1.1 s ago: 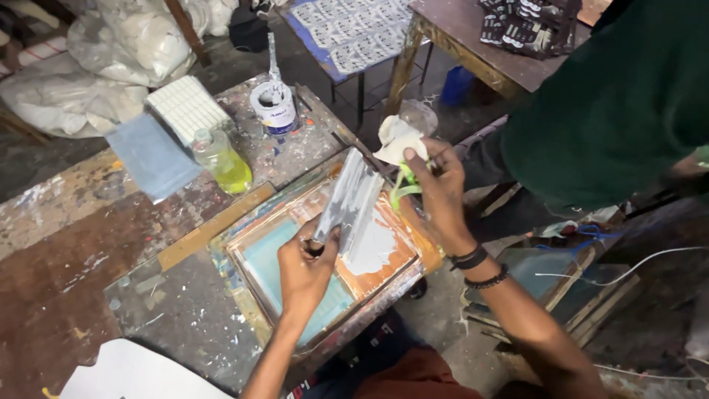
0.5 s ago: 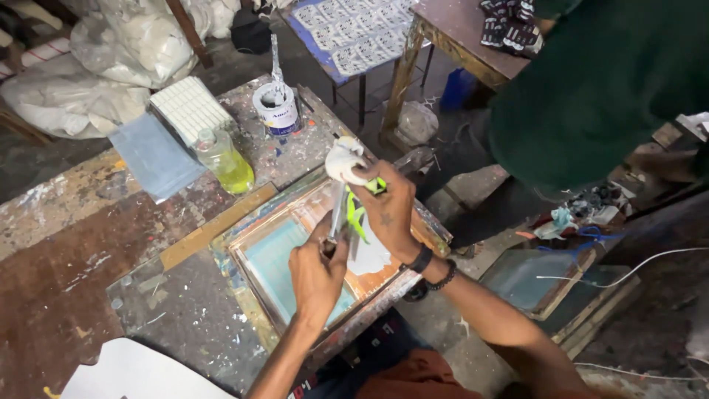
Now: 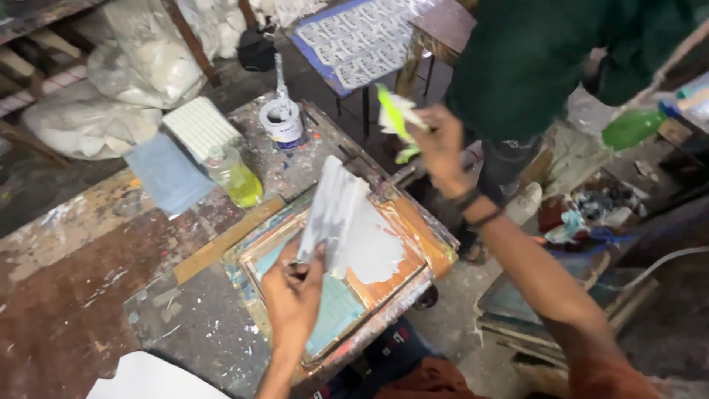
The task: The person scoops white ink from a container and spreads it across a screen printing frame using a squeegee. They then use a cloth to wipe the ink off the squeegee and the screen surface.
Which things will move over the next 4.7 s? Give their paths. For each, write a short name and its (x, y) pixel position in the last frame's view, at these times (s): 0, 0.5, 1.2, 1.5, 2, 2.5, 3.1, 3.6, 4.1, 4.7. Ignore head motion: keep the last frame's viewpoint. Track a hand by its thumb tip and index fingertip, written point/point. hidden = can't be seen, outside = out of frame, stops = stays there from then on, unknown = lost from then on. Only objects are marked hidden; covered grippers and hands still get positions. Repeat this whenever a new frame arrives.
ink-stained metal squeegee: (335, 215) (336, 218) (336, 226) (350, 229) (350, 227) (360, 219) (353, 212) (313, 196) (345, 208) (339, 214)
white and neon green cloth: (399, 120) (435, 154) (424, 182) (398, 191) (370, 194) (379, 194) (367, 210) (440, 191) (461, 199) (470, 200)
left hand: (324, 252)/(316, 232) (319, 249)/(314, 232) (320, 262)/(309, 240) (335, 268)/(324, 244) (347, 268)/(336, 242) (356, 263)/(344, 236) (348, 249)/(338, 225) (300, 229)/(292, 215) (322, 239)/(315, 219) (315, 225)/(315, 217)
right hand: (406, 127)/(413, 120) (447, 156)/(444, 148) (431, 194)/(435, 173) (400, 207)/(407, 188) (373, 214)/(369, 200) (382, 215)/(377, 201) (375, 233)/(366, 221) (453, 195)/(446, 192) (477, 198)/(475, 186) (487, 201)/(486, 190)

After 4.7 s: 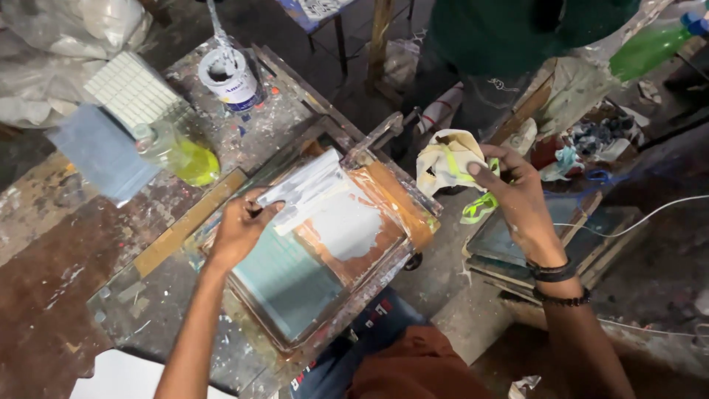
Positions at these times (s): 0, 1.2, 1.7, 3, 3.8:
ink-stained metal squeegee: (304, 191) (289, 170) (294, 168) (266, 190) (266, 190)
white and neon green cloth: (453, 167) (460, 154) (446, 156) (422, 195) (393, 219)
left hand: (278, 205)/(278, 195) (270, 181)/(257, 176) (275, 176)/(262, 176) (290, 223)/(288, 200) (353, 239)/(357, 206)
right hand: (472, 169)/(472, 154) (480, 153)/(477, 142) (470, 157)/(468, 140) (456, 189)/(440, 169) (397, 205)/(392, 181)

